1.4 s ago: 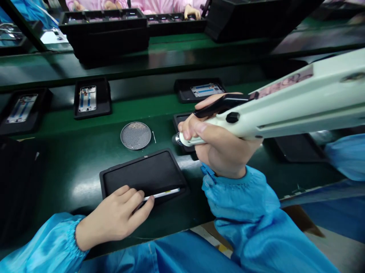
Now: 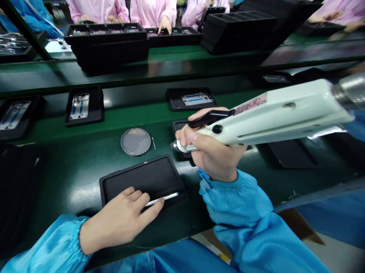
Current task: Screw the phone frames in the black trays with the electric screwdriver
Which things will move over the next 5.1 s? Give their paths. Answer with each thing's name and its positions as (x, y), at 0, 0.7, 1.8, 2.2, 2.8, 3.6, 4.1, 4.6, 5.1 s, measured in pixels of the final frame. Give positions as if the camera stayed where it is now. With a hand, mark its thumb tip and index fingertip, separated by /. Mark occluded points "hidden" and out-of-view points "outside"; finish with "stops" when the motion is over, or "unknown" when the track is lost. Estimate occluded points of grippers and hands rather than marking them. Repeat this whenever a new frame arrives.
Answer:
white electric screwdriver: (265, 119) (252, 120) hidden hidden hidden (151, 121) (150, 122) (181, 110) (157, 146)
black tray: (144, 188) (145, 193) (135, 104) (132, 107) stops
phone frame with blue strips: (151, 202) (142, 189) (135, 102) (131, 104) stops
black tray: (192, 99) (192, 99) (192, 99) (184, 104) (138, 194) (141, 199) stops
phone frame with blue strips: (196, 99) (196, 99) (196, 99) (185, 101) (139, 199) (146, 203) (146, 195) (143, 194) (143, 192)
left hand: (143, 209)/(160, 199) (129, 174)/(131, 175) (159, 112)/(157, 107) (171, 115)/(171, 110) (105, 229)/(113, 222) (148, 224)/(148, 192) (146, 216)/(146, 190) (144, 210)/(142, 190) (145, 209)/(141, 188)

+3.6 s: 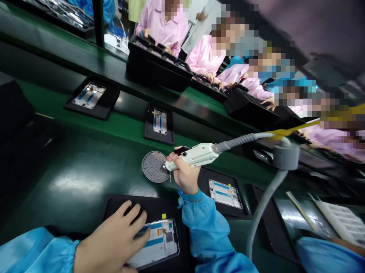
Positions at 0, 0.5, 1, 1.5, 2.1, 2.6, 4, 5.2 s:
white electric screwdriver: (193, 157) (191, 158) (265, 183) (230, 206) (196, 207) (194, 209) (326, 236) outside
phone frame with blue strips: (151, 243) (151, 230) (147, 228) (147, 227) (148, 228) (148, 228) (166, 253) (161, 254)
left hand: (144, 272)/(152, 227) (144, 258)/(149, 222) (144, 250)/(146, 221) (145, 248)/(146, 218) (145, 250)/(146, 218) (145, 250)/(147, 220) (149, 257)/(162, 251) (142, 260)/(169, 253)
right hand: (172, 155)/(177, 150) (170, 156)/(175, 152) (229, 174)/(234, 162) (197, 199)/(199, 187) (167, 203)/(169, 193) (165, 203)/(166, 196) (261, 207)/(271, 199) (261, 208)/(276, 200)

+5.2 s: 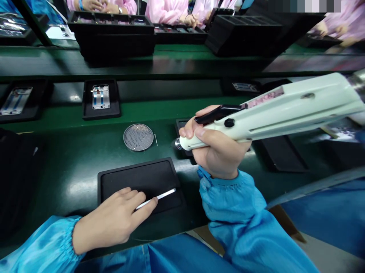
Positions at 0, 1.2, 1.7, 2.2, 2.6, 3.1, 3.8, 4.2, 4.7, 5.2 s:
white electric screwdriver: (271, 115) (272, 116) (273, 115) (262, 118) (270, 115) (319, 108) (299, 102) (339, 99) (281, 104) (144, 119)
black tray: (141, 191) (141, 191) (141, 191) (141, 191) (143, 195) (139, 111) (138, 102) stops
phone frame with blue strips: (149, 201) (150, 201) (151, 199) (146, 192) (141, 190) (138, 105) (137, 99) stops
black tray: (188, 135) (188, 135) (188, 135) (188, 135) (188, 135) (188, 135) (202, 138) (204, 139) (142, 189) (142, 190)
phone frame with blue strips: (201, 137) (201, 137) (201, 137) (201, 137) (201, 137) (201, 137) (208, 137) (212, 137) (149, 188) (146, 186)
left hand: (134, 209)/(156, 198) (141, 206)/(155, 200) (141, 205)/(160, 196) (142, 189)/(155, 181) (128, 170)/(130, 171) (130, 110)/(126, 106) (183, 150)/(181, 144) (177, 157)/(179, 155) (116, 225)/(114, 225) (143, 208)/(141, 185)
right hand: (195, 130)/(202, 116) (197, 127)/(203, 115) (196, 127)/(203, 116) (194, 128)/(201, 117) (206, 122)/(213, 111) (248, 106)/(254, 98) (250, 98)/(260, 92) (279, 95)/(294, 94) (223, 107)/(237, 101) (125, 127)/(129, 120)

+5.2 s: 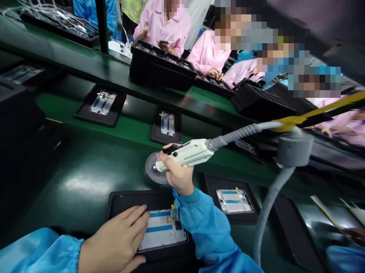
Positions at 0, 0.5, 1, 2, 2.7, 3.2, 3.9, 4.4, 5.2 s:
white electric screwdriver: (185, 155) (177, 155) (175, 154) (270, 197) (211, 212) (207, 210) (211, 214) (210, 220) (319, 240)
phone frame with blue strips: (160, 229) (160, 218) (161, 218) (142, 233) (143, 229) (142, 228) (142, 228) (144, 226) (175, 258)
left hand: (148, 258)/(151, 222) (148, 252)/(152, 218) (149, 252)/(153, 218) (150, 253)/(152, 217) (151, 254)/(152, 218) (152, 253)/(152, 217) (152, 254)/(152, 218) (152, 254)/(153, 219) (151, 238)/(161, 218)
right hand: (162, 154)/(167, 148) (154, 155)/(160, 150) (154, 154)/(159, 150) (236, 187)/(244, 171) (180, 204)/(182, 195) (177, 203)/(179, 193) (176, 208)/(177, 198) (175, 210)/(176, 202) (259, 210)/(268, 202)

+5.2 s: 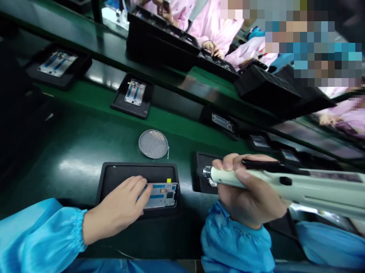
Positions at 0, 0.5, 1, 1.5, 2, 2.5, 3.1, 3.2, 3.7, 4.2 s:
white electric screwdriver: (288, 186) (351, 216) outside outside outside outside outside outside outside (343, 190)
black tray: (139, 191) (139, 191) (139, 191) (139, 191) (139, 191) (139, 191) (139, 191) (141, 191) (136, 194) (161, 101)
phone frame with blue strips: (153, 196) (154, 210) (153, 204) (152, 204) (151, 204) (147, 197) (138, 188) (137, 185) (134, 188) (159, 97)
left hand: (142, 203)/(152, 187) (150, 218)/(162, 213) (153, 216)/(163, 209) (151, 212)/(167, 207) (151, 216)/(170, 207) (155, 200)/(167, 193) (146, 179)/(149, 179) (142, 172)/(142, 172) (124, 162)/(125, 164) (153, 97)/(150, 91)
right hand: (240, 168)/(249, 160) (286, 185)/(310, 176) (292, 186)/(310, 179) (292, 187)/(312, 180) (292, 187)/(313, 180) (288, 185)/(313, 179) (281, 177)/(295, 173) (280, 175)/(292, 172) (309, 170)/(324, 169) (287, 160)/(289, 155)

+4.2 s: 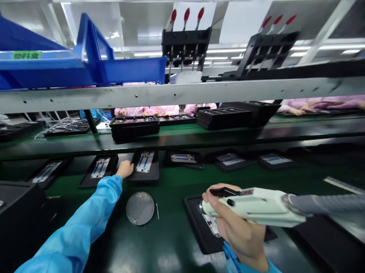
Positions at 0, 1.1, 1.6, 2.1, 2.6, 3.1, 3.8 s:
white electric screwdriver: (251, 207) (211, 176) (203, 182) (152, 191) (148, 196) (156, 198) (154, 227)
black tray: (183, 159) hidden outside outside stops
phone frame with blue strips: (184, 158) hidden outside outside outside outside outside
right hand: (209, 194)/(213, 188) (204, 180)/(205, 169) (186, 184)/(189, 179) (136, 197)/(138, 191) (134, 201)/(138, 197) (141, 205)/(144, 197) (138, 235)/(139, 226)

